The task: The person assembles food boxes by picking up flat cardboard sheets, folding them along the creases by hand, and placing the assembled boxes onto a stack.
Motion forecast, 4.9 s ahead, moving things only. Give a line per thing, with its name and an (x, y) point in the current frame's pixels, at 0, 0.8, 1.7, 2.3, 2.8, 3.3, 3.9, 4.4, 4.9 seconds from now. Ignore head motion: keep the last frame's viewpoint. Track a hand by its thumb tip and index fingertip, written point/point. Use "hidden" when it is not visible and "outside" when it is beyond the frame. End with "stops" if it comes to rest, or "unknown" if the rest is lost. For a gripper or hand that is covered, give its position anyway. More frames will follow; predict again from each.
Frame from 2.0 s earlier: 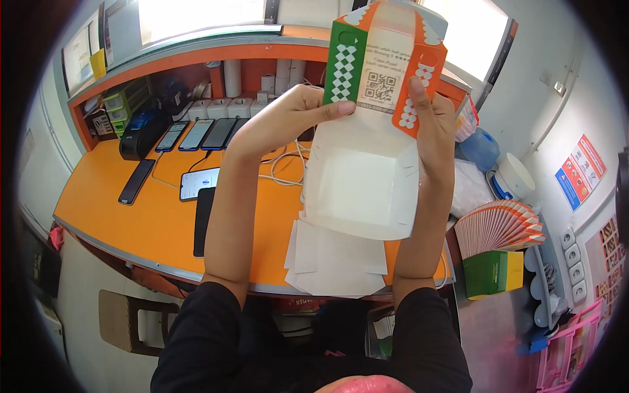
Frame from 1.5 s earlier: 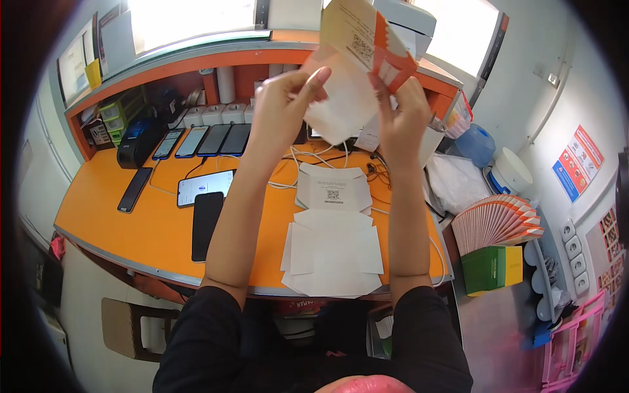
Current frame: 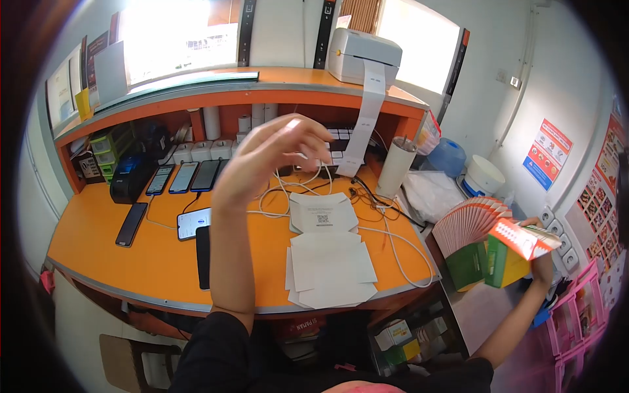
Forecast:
green, yellow and orange cardboard food box: (513, 253) (488, 257) (470, 259) (477, 257) stops
green, yellow and orange cardboard food box: (328, 246) (328, 246) (328, 246) (328, 246) (326, 247) (327, 246) (313, 235) (303, 240) (300, 240)
left hand: (301, 120)/(324, 140) (169, 113)/(185, 120) (189, 126)/(235, 88) (300, 279)/(287, 261) (329, 292)/(302, 261) (324, 270)/(310, 265) (283, 250)/(279, 240) (313, 291)/(305, 289) (284, 283)/(284, 285)
right hand: (525, 235)/(525, 227) (506, 237)/(502, 229) (476, 236)/(493, 233) (382, 270)/(388, 259) (346, 281)/(368, 255) (359, 266)/(372, 249) (359, 259)/(360, 261) (324, 266)/(318, 265) (313, 267)/(318, 271)

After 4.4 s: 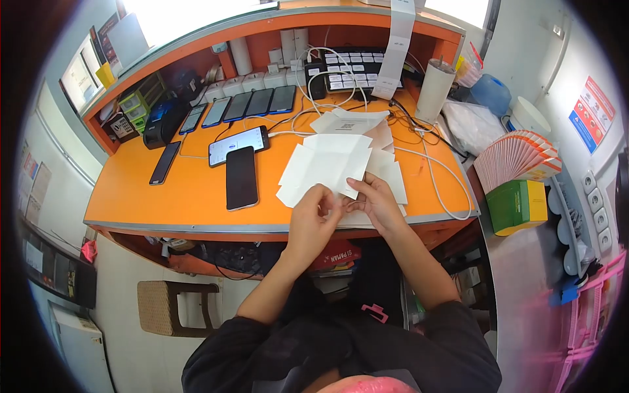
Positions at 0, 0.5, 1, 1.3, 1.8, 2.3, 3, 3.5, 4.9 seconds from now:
green, yellow and orange cardboard food box: (334, 157) (332, 157) (292, 134) (283, 150) (276, 134) (262, 134) (262, 108) (280, 122) (281, 31)
left hand: (338, 205)/(330, 202) (308, 196)/(308, 199) (294, 179)/(298, 177) (295, 190)/(296, 180) (291, 186)/(292, 175) (302, 177)/(297, 164) (288, 162)/(293, 149) (298, 168)/(297, 154) (282, 19)/(285, 17)
right hand: (352, 179)/(346, 179) (338, 179)/(345, 184) (303, 193)/(309, 191) (303, 188)/(306, 187) (298, 186)/(300, 181) (306, 180)/(306, 168) (303, 183)/(294, 165) (309, 178)/(318, 165) (341, 59)/(330, 41)

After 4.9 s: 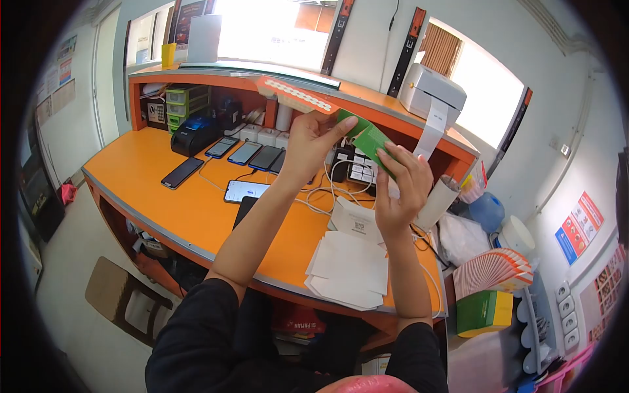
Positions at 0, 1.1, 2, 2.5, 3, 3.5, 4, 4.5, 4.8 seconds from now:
green, yellow and orange cardboard food box: (339, 118) (368, 124) (380, 138) (378, 140) (375, 135) (378, 134) (397, 130) (390, 128) (390, 134)
left hand: (355, 122)/(354, 118) (391, 134)/(389, 127) (394, 140)/(394, 133) (392, 140)/(392, 133) (392, 141)/(394, 132) (388, 146)/(387, 134) (363, 127)/(351, 128) (360, 131)/(360, 135) (370, 141)/(366, 146)
right hand: (382, 170)/(381, 155) (403, 144)/(405, 140) (410, 146)/(409, 147) (409, 147)/(408, 146) (403, 144)/(407, 138) (395, 142)/(411, 127) (421, 138)/(424, 133) (421, 148)/(419, 162) (382, 162)/(385, 159)

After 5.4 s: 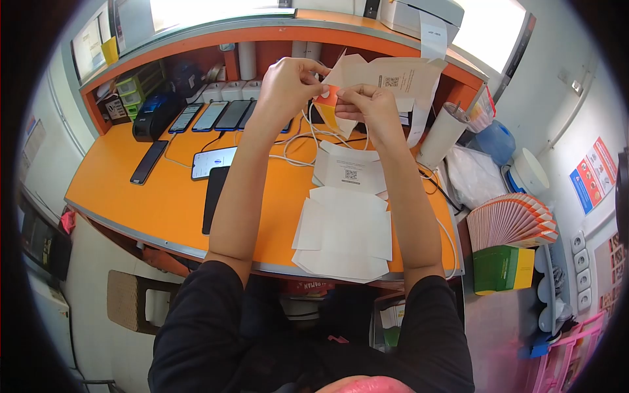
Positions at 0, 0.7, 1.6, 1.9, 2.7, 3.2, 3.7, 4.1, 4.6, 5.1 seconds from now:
green, yellow and orange cardboard food box: (366, 86) (348, 103) (317, 119) (320, 115) (309, 116) (327, 124) (319, 137) (327, 136) (322, 132) (328, 135)
left hand: (327, 90)/(326, 76) (307, 111)/(306, 99) (289, 142)/(284, 135) (290, 141)/(285, 135) (284, 134)/(280, 135) (291, 132)/(294, 121) (276, 117)/(276, 110) (279, 120)/(281, 117) (278, 119)/(281, 114) (281, 120)/(286, 114)
right hand: (343, 92)/(340, 95) (323, 111)/(317, 112) (297, 142)/(296, 142) (296, 141)/(296, 141) (289, 141)/(290, 144) (303, 113)/(310, 113) (300, 138)/(303, 123) (299, 134)/(303, 120) (299, 136)/(308, 120) (310, 128)/(311, 112)

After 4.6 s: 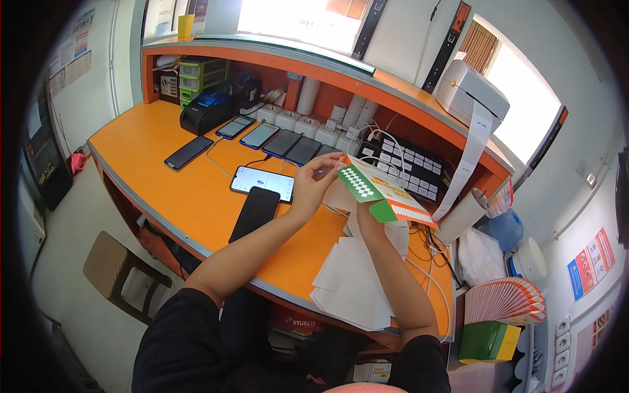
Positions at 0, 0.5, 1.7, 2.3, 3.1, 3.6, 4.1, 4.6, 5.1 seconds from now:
green, yellow and orange cardboard food box: (374, 192) (377, 196) (360, 190) (341, 203) (370, 180) (368, 165) (363, 208) (417, 179) (383, 149)
left hand: (342, 168)/(344, 165) (344, 171)/(349, 166) (352, 190)/(348, 186) (338, 164)/(323, 156) (339, 176)/(341, 161) (339, 161)/(337, 152) (356, 173)/(354, 167) (455, 175)/(456, 163) (443, 157)/(439, 136)
right hand: (352, 189)/(361, 176) (363, 184)/(365, 169) (393, 171)/(398, 145) (358, 176)/(367, 162) (368, 179)/(365, 172) (374, 174)/(373, 167) (375, 183)/(385, 181) (463, 176)/(471, 187) (442, 178)/(448, 159)

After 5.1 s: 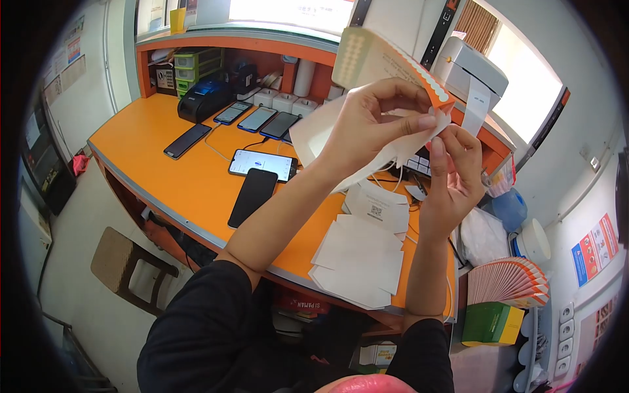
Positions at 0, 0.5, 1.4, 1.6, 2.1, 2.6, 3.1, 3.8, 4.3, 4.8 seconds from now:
green, yellow and orange cardboard food box: (369, 118) (416, 133) (412, 131) (408, 133) (424, 136) (417, 135) (415, 135) (422, 137) (424, 144) (426, 144)
left hand: (431, 123)/(426, 103) (435, 126)/(434, 111) (429, 126)/(423, 118) (425, 119)/(422, 117) (123, 384)/(35, 222) unknown
right hand: (432, 146)/(437, 126) (426, 142)/(444, 129) (411, 135)/(443, 106) (413, 135)/(432, 105) (451, 129)/(473, 111) stops

